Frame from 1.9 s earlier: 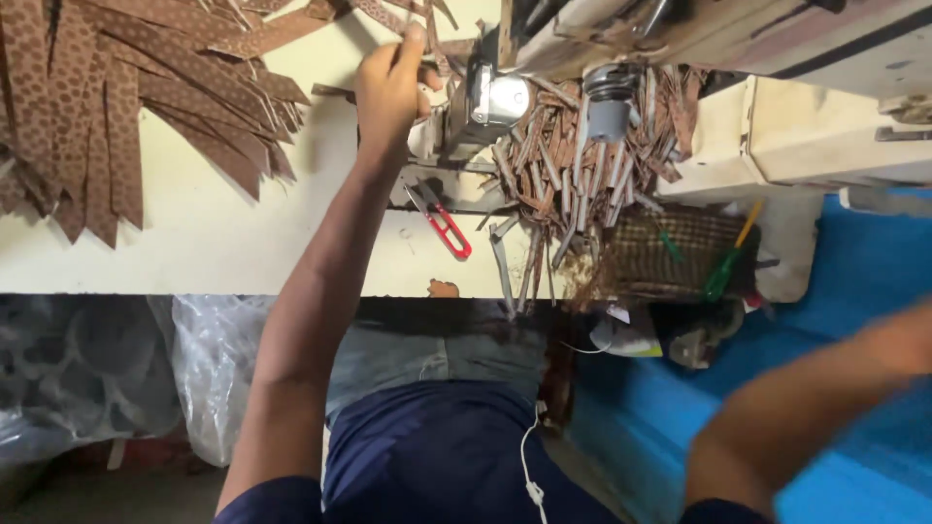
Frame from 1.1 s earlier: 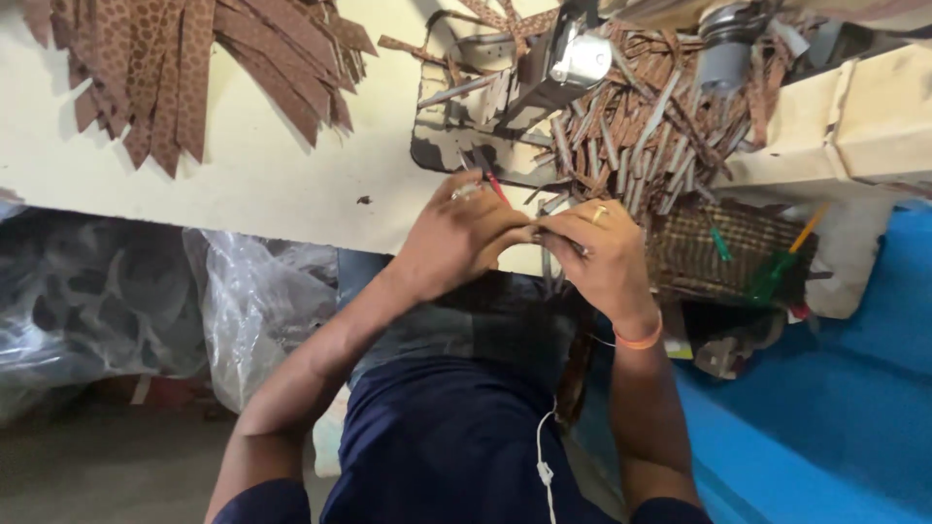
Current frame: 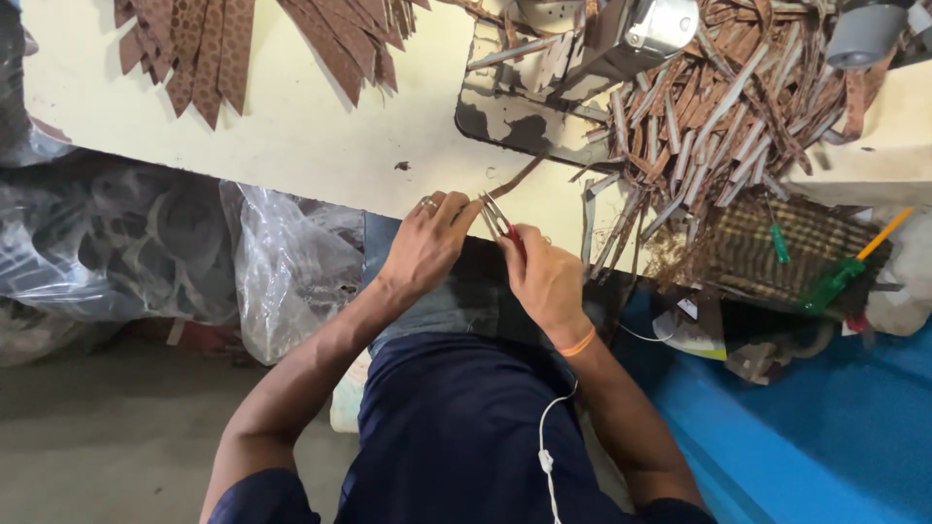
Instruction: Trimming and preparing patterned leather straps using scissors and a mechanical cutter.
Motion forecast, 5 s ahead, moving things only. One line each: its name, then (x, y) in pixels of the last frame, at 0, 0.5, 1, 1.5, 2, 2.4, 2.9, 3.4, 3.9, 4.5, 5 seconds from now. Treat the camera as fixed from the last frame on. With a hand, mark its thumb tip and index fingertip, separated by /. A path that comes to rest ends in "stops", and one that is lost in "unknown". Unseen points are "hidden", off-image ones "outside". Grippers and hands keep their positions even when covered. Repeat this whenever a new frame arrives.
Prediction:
red thread snips: (498, 220) (505, 221) (536, 207) (502, 216) (586, 153) (593, 163) stops
thin brown leather strip: (502, 188) (499, 191) (498, 192) (499, 188) (491, 190) (515, 212) (539, 231) (542, 217) (537, 213) (570, 252) (569, 249)
patterned V-shaped leather strap: hidden hidden hidden hidden hidden hidden outside (595, 292) (588, 274) (574, 294) (574, 298)
left hand: (458, 233)/(476, 201) (457, 235)/(473, 203) (457, 233)/(470, 204) (457, 234)/(470, 203) (452, 230)/(468, 202) (312, 50)/(312, 39) outside (527, 234)/(533, 212) (529, 219)/(534, 212) (546, 269)/(556, 251) (545, 286)/(549, 259)
right hand: (513, 232)/(522, 228) (520, 230)/(529, 226) (519, 227)/(526, 222) (516, 225)/(523, 219) (576, 180)/(597, 157) (511, 229)/(504, 215) (541, 244)/(533, 233) (546, 245)/(533, 227) (540, 270)/(534, 257) (572, 259)/(575, 248) (572, 257)/(575, 243)

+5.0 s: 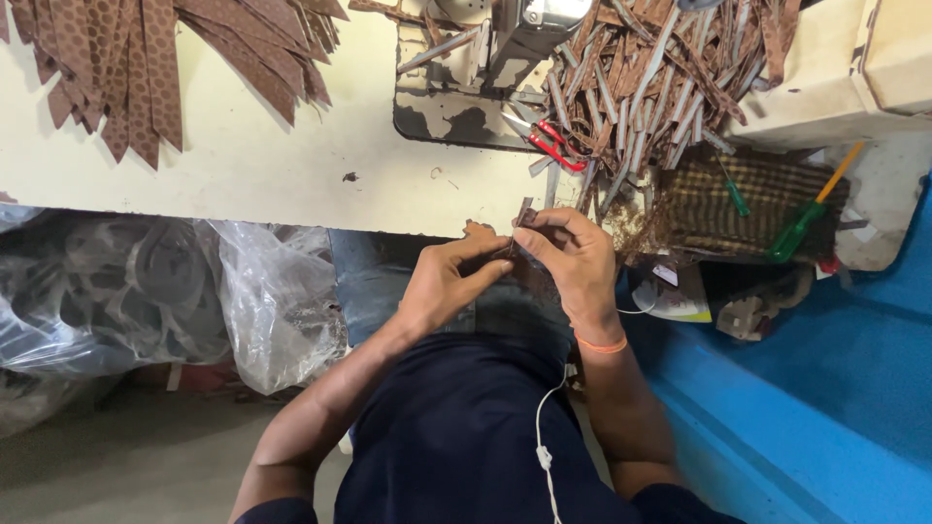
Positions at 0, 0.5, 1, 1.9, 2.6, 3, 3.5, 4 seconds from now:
thin brown leather strip: (521, 229) (526, 229) (524, 227) (510, 195) (525, 145) (512, 56) (498, 42) (502, 46)
patterned V-shaped leather strap: (534, 277) (542, 290) (543, 289) (522, 240) (536, 189) (531, 91) (530, 47) (528, 53)
left hand: (505, 268)/(506, 242) (505, 266)/(499, 249) (513, 268)/(504, 251) (497, 226)/(491, 205) (510, 173)/(489, 156) (510, 58)/(483, 32) (506, 23)/(479, 13) (501, 31)/(482, 16)
right hand: (524, 235)/(526, 222) (529, 227)/(550, 217) (528, 215)/(553, 207) (491, 255)/(497, 209) (506, 212)/(536, 148) (516, 105)/(543, 32) (508, 63)/outside (520, 74)/outside

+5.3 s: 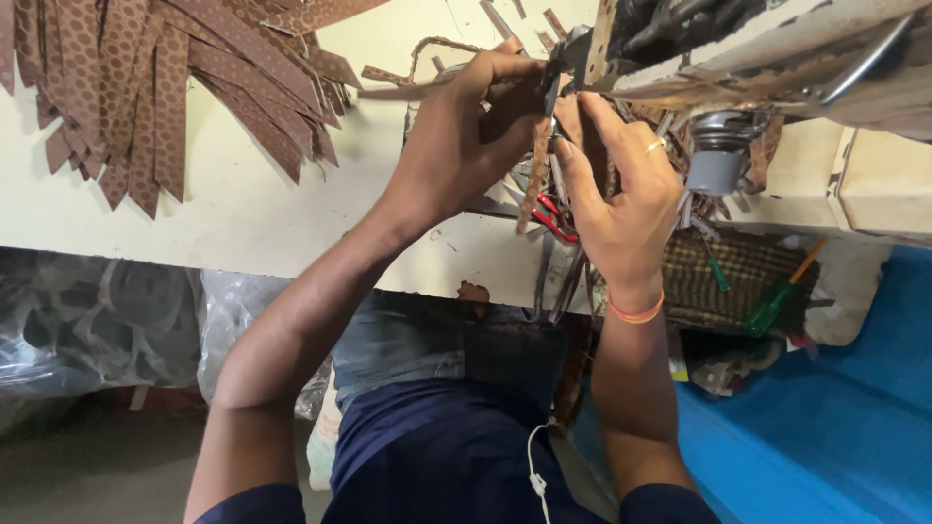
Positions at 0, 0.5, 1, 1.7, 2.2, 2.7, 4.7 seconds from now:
red thread snips: (546, 213) (546, 213) (525, 211) (523, 258) (494, 198) (503, 233) (516, 205)
patterned V-shaped leather strap: (580, 134) (599, 168) (594, 209) (594, 209) (594, 209) (594, 209) (521, 49)
patterned V-shaped leather strap: (400, 92) (400, 92) (400, 92) (323, 229) (310, 242) hidden hidden
left hand: (534, 121)/(527, 67) (525, 126)/(521, 66) (495, 160)/(466, 98) (458, 167)/(451, 152) (441, 176)/(437, 162) (369, 39)/(365, 51) outside/(509, 27)
right hand: (567, 144)/(591, 98) (573, 242)/(585, 226) (534, 233)/(540, 211) (538, 212)/(510, 212) (502, 170)/(483, 209) (497, 245)/(512, 229) unknown

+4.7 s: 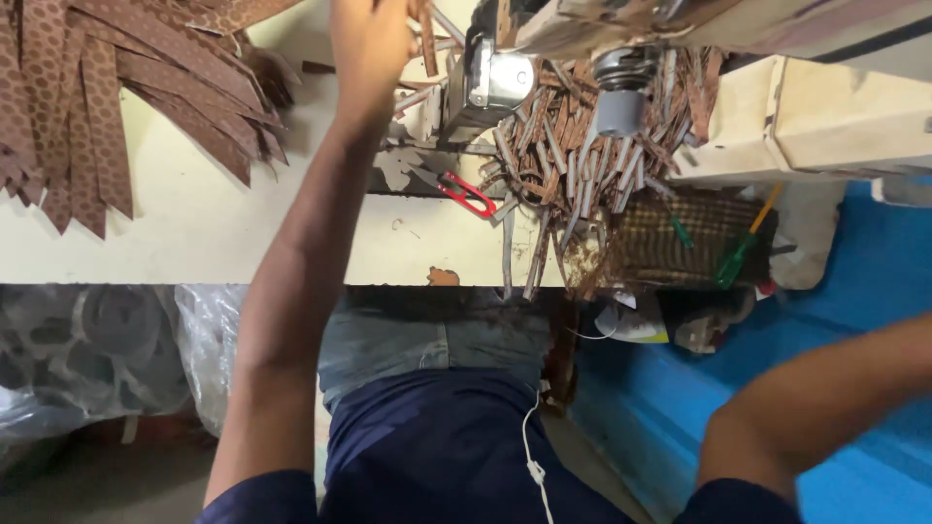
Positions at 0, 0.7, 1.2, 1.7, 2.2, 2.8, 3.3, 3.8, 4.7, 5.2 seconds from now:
red thread snips: (456, 189) (456, 189) (448, 188) (447, 264) (448, 267) (431, 282) (442, 273) (495, 235) stops
patterned V-shaped leather strap: (425, 32) (409, 87) stops
thin brown leather strip: hidden (471, 246) (424, 259) (427, 235) (423, 240) (420, 246) (420, 239) (422, 245) (417, 246) (429, 298)
left hand: outside/(411, 12) (450, 265)/(460, 232) (374, 287)/(398, 265) (378, 295)/(391, 267) (375, 303)/(391, 265) (374, 304)/(386, 270) (372, 303)/(385, 267) (368, 300)/(380, 274) (385, 280)/(384, 269) (438, 329)/(437, 326)

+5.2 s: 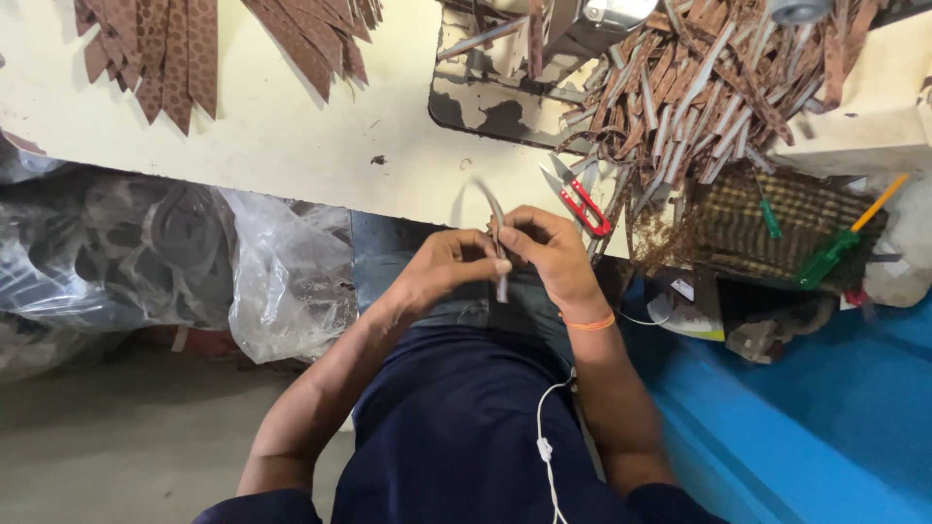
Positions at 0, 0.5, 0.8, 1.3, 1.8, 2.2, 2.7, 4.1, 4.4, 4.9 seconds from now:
thin brown leather strip: (497, 233) (615, 202) (600, 207) (474, 177) (465, 138) (518, 128) (523, 148) (550, 183) (561, 171) (565, 182)
patterned V-shaped leather strap: hidden hidden hidden hidden hidden outside (547, 207) (571, 241) (577, 242) (575, 250)
left hand: (500, 265)/(498, 263) (483, 232)/(482, 230) (465, 224)/(465, 221) (453, 205)/(457, 203) outside outside (505, 169)/(508, 168) (533, 202)/(542, 183) (538, 213)/(542, 191) (544, 215)/(536, 206)
right hand: (505, 233)/(498, 233) (616, 222)/(605, 216) (607, 232)/(595, 230) (494, 214)/(491, 208) (472, 176)/(471, 163) (516, 169)/(514, 151) (538, 192)/(528, 174) (559, 172)/(561, 162) (569, 175)/(565, 161) (568, 168)/(594, 151)

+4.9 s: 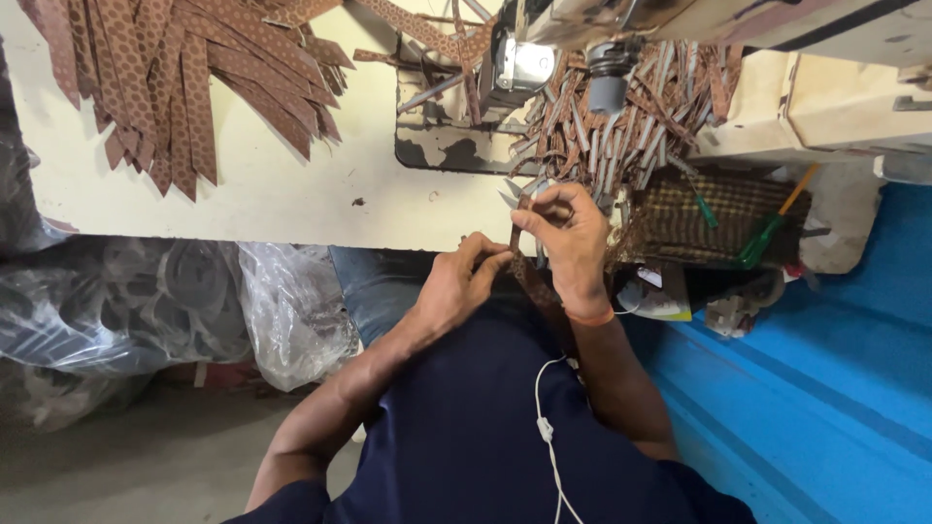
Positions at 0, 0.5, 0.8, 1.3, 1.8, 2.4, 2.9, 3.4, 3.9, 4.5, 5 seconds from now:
red thread snips: (521, 199) (521, 199) (521, 199) (521, 199) (521, 199) (521, 199) (521, 199) (521, 199) (500, 215) (468, 185) (487, 235)
patterned V-shaped leather strap: (451, 44) (451, 44) (451, 44) (451, 44) (451, 44) (451, 44) (451, 44) (451, 44) (451, 44) (368, 115) (194, 163)
thin brown leather strip: (517, 230) (517, 232) (515, 230) (469, 248) (462, 134) (440, 128) (445, 123) (455, 159) (517, 93) stops
patterned V-shaped leather strap: (536, 285) (536, 285) (535, 283) (505, 251) (490, 130) (479, 114) (469, 84) (494, 172) stops
left hand: (504, 259)/(498, 251) (510, 262)/(499, 251) (508, 259)/(498, 249) (484, 221)/(470, 185) (492, 108)/(463, 89) (484, 97)/(471, 79) (478, 93)/(466, 46) (465, 119)/(457, 72) (448, 128)/(430, 90) (418, 135)/(411, 113) (312, 186)/(299, 177)
right hand: (518, 219)/(537, 202) (520, 211)/(541, 197) (518, 208)/(538, 198) (494, 246)/(497, 200) (499, 143)/(494, 80) (482, 128)/(488, 72) (491, 101)/(501, 63) (553, 170)/(568, 154) (500, 223)/(506, 208) (468, 161)/(460, 185) (490, 213)/(475, 218)

